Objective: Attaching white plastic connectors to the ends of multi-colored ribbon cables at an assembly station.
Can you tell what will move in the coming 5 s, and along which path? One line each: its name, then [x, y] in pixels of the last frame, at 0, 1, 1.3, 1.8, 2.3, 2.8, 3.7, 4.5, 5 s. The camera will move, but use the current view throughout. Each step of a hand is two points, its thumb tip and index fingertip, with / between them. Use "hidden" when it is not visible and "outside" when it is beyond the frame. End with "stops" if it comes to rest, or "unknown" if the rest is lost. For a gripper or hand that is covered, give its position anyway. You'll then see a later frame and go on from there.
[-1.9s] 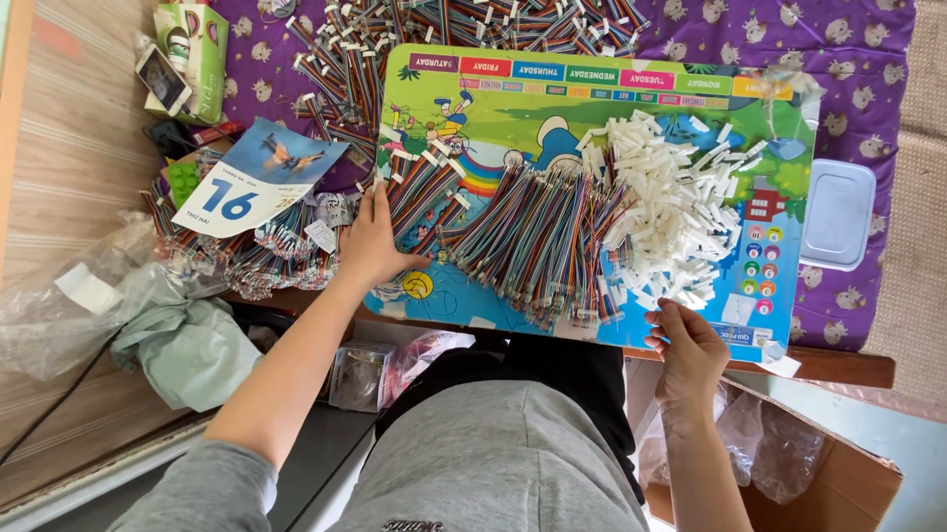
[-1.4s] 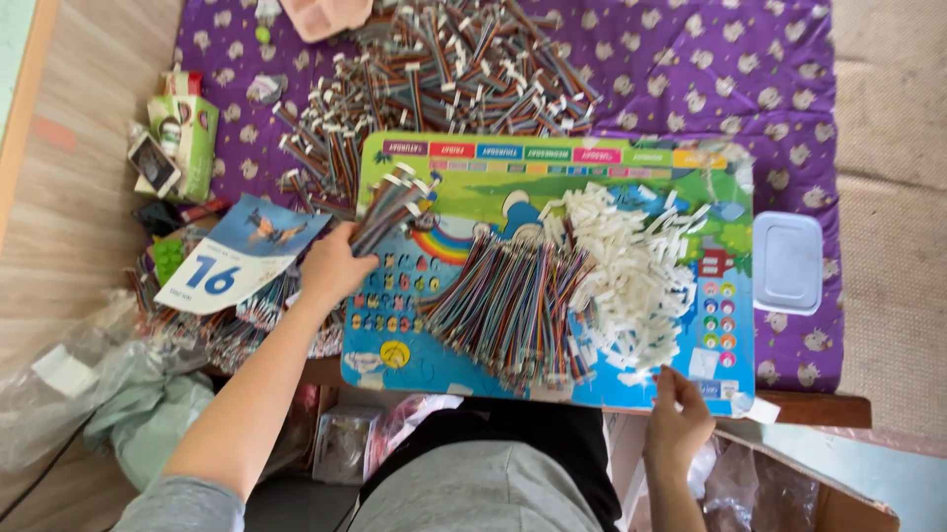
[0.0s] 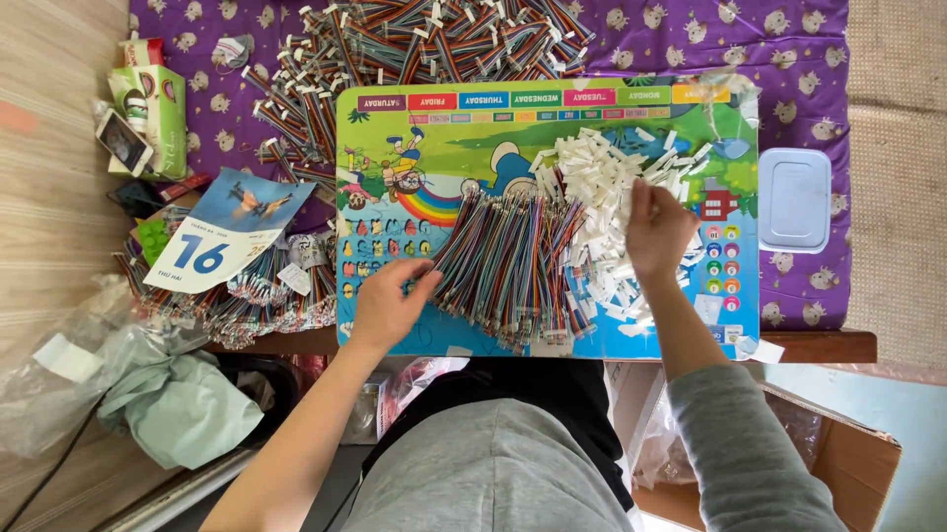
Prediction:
handful of white plastic connectors: [651, 199] [652, 215] [652, 223] [532, 347] [536, 370] [514, 405] [546, 386] [535, 394] [528, 396]
multi-colored ribbon cable: [451, 241] [428, 211] [429, 201] [526, 263] [486, 284] [430, 325] [457, 416] [440, 393] [441, 397]
left hand: [441, 274]/[437, 265] [379, 214]/[389, 209] [395, 244]/[395, 238] [486, 309]/[478, 294] [487, 341]/[488, 315] [422, 288]/[441, 276] [492, 392]/[498, 384] [483, 360]/[490, 359] [490, 369]/[494, 363]
right hand: [638, 180]/[632, 217] [675, 178]/[663, 177] [702, 177]/[665, 186] [499, 316]/[497, 298] [493, 342]/[489, 341] [467, 396]/[481, 416] [500, 335]/[493, 339] [513, 332]/[489, 335] [498, 330]/[493, 351]

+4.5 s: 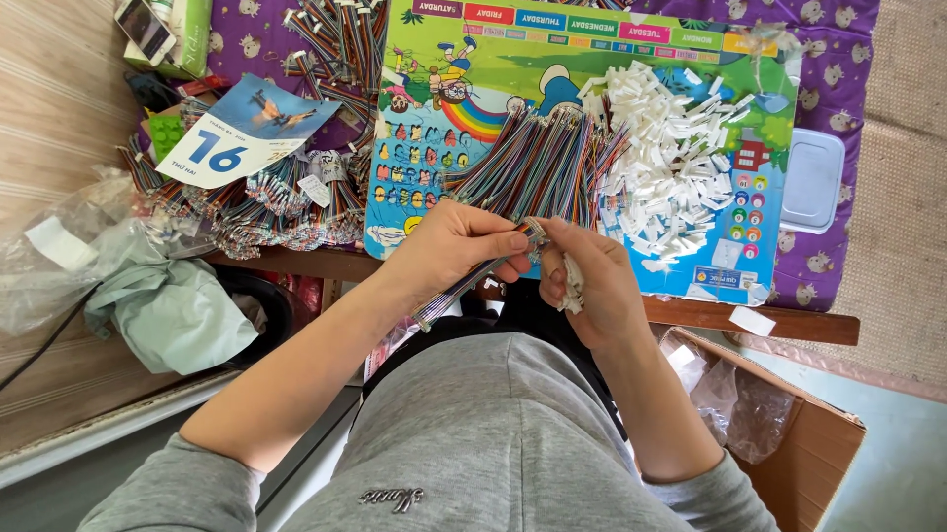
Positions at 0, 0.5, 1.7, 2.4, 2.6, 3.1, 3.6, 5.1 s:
multi-colored ribbon cable: [476, 275] [475, 279] [485, 258] [471, 270] [458, 269] [457, 265] [452, 269] [449, 276]
white plastic connector: hidden hidden hidden [531, 250] [540, 254] [539, 263] [533, 266] [524, 271]
left hand: [527, 242]/[533, 244] [533, 251]/[535, 249] [534, 236]/[540, 237] [532, 277]/[534, 275] [522, 278]/[522, 279] [518, 274]/[517, 277] [513, 279]/[518, 282] [503, 275]/[503, 294]
right hand: [558, 220]/[530, 226] [541, 220]/[533, 242] [544, 234]/[540, 228] [541, 273]/[533, 253] [546, 268]/[539, 251] [546, 272]/[540, 257] [541, 272]/[535, 256] [517, 276]/[523, 266]

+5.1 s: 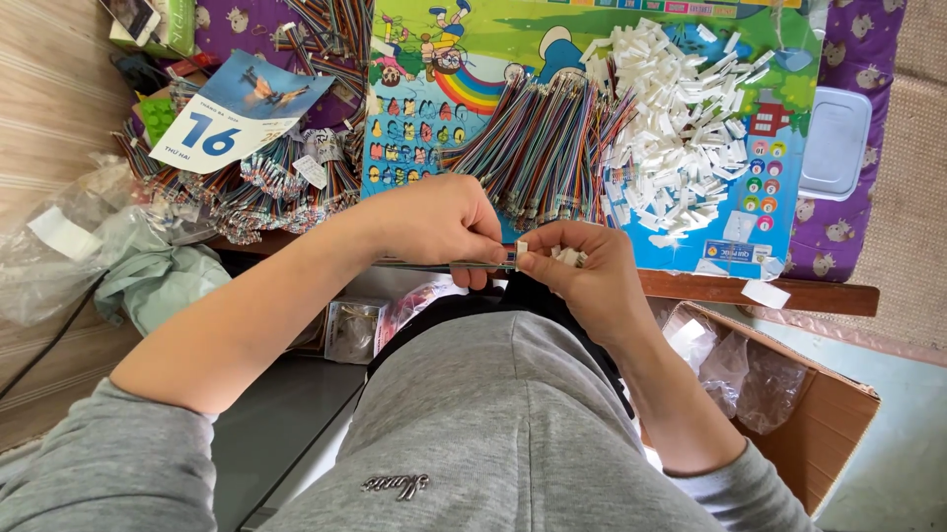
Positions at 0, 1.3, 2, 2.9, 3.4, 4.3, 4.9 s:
handful of white plastic connectors: [568, 259] [568, 256] [560, 255] [562, 254] [567, 259] [583, 288] [593, 249]
multi-colored ribbon cable: [441, 262] [454, 230] [394, 114] stops
multi-colored ribbon cable: hidden hidden hidden [559, 139] [526, 167] [494, 208] [491, 277]
white plastic connector: [521, 254] [531, 217] [448, 97] stops
left hand: [502, 256]/[502, 276] [517, 228]/[501, 246] [458, 150]/[448, 150] [532, 197]/[546, 192] [540, 197]/[548, 193] [513, 121]/[528, 124] [548, 222]/[552, 219]
right hand: [517, 257]/[524, 246] [533, 225]/[534, 218] [541, 205]/[521, 206] [529, 227]/[529, 229] [528, 238]/[527, 245] [529, 272]/[520, 271] [560, 182]/[546, 189]

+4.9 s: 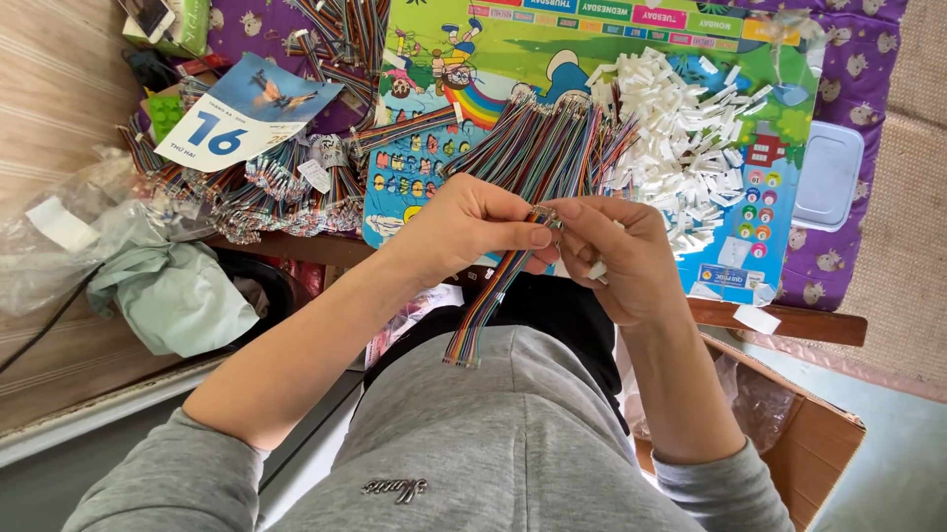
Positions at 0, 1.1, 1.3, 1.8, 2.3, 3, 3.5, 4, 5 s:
handful of white plastic connectors: [595, 269] [589, 258] [588, 260] [589, 259] [585, 251] [574, 252] [569, 277] [577, 290] [591, 291]
multi-colored ribbon cable: [494, 291] [491, 293] [488, 291] [495, 265] [478, 265] [474, 281] [467, 264] [468, 277] [447, 262]
left hand: [553, 240]/[557, 238] [556, 239]/[553, 245] [556, 239]/[554, 245] [564, 224]/[565, 234] [539, 230]/[542, 237] [536, 260]/[540, 264] [533, 245]/[537, 249] [529, 275]/[530, 279] [514, 275]/[513, 277]
right hand: [566, 202]/[551, 208] [551, 194]/[547, 202] [546, 203]/[548, 203] [574, 184]/[564, 202] [588, 227]/[560, 207] [562, 213]/[538, 194] [545, 238]/[525, 228] [538, 271]/[535, 251] [548, 273]/[539, 252]

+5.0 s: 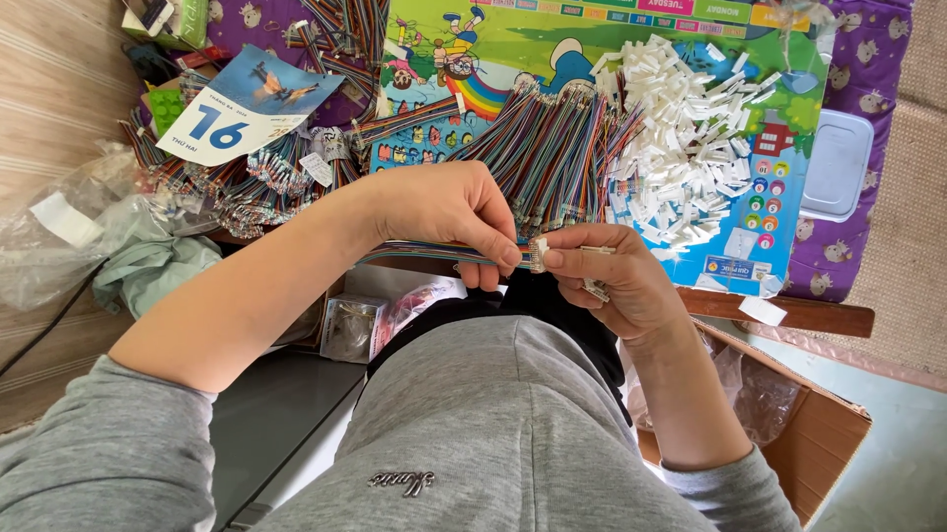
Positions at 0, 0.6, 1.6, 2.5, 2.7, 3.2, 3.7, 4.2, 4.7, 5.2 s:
handful of white plastic connectors: [595, 281] [597, 279] [591, 275] [572, 263] [570, 257] [548, 247] [540, 265] [587, 289] [575, 275] [585, 269]
multi-colored ribbon cable: [448, 253] [453, 252] [469, 259] [460, 231] [427, 85] stops
multi-colored ribbon cable: hidden hidden hidden hidden hidden [492, 129] [522, 156] [573, 172] [533, 169] [509, 258]
white plastic connector: [540, 254] [543, 253] [545, 250] [535, 219] [480, 79] [485, 70] stops
left hand: [516, 265]/[516, 268] [517, 262]/[516, 271] [522, 250]/[524, 273] [517, 231]/[505, 248] [466, 90]/[462, 119] [467, 148]/[465, 164] [523, 174]/[537, 192] [505, 148]/[511, 157] [552, 177]/[558, 183] [578, 223]/[562, 239]
right hand: [551, 263]/[542, 242] [551, 259]/[544, 246] [541, 254]/[546, 244] [531, 228]/[535, 220] [560, 204]/[552, 215] [534, 198]/[516, 203] [525, 222]/[504, 234] [562, 243]/[559, 254] [535, 258]/[533, 259] [578, 186]/[570, 201]

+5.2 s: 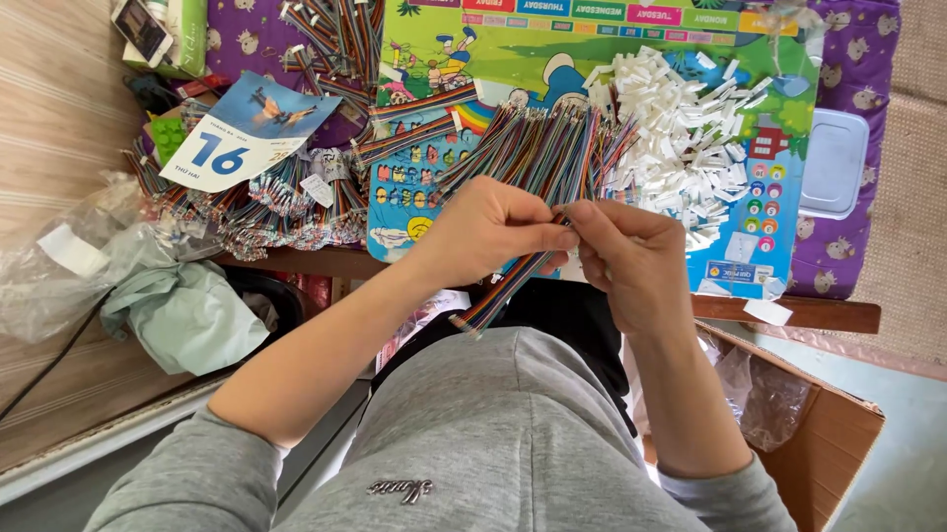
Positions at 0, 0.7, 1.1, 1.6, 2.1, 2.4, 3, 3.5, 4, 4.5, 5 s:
handful of white plastic connectors: [586, 282] [604, 272] [604, 282] [594, 286] [590, 274] [592, 282] [578, 308] [591, 313] [601, 317] [605, 313] [588, 291]
multi-colored ribbon cable: [511, 276] [514, 291] [510, 294] [504, 289] [494, 282] [487, 298] [479, 296] [457, 292] [454, 290] [447, 294] [449, 296]
white plastic connector: hidden hidden hidden hidden hidden [569, 234] [546, 262] [549, 279] [554, 287] [551, 289] [541, 279]
left hand: [577, 240]/[562, 255] [569, 254]/[570, 261] [567, 260]/[568, 264] [564, 254]/[564, 259] [548, 252]/[552, 247] [547, 281]/[550, 277] [547, 289]/[549, 287] [530, 305]/[535, 301] [534, 307]/[540, 299] [533, 302]/[540, 299] [526, 296]/[534, 295]
right hand: [575, 202]/[568, 217] [581, 210]/[570, 232] [585, 212]/[571, 242] [582, 218]/[573, 251] [599, 250]/[550, 210] [576, 244]/[557, 218] [556, 272]/[540, 255] [563, 285]/[549, 268] [567, 294]/[555, 273] [562, 296]/[556, 276] [537, 284]/[543, 271]

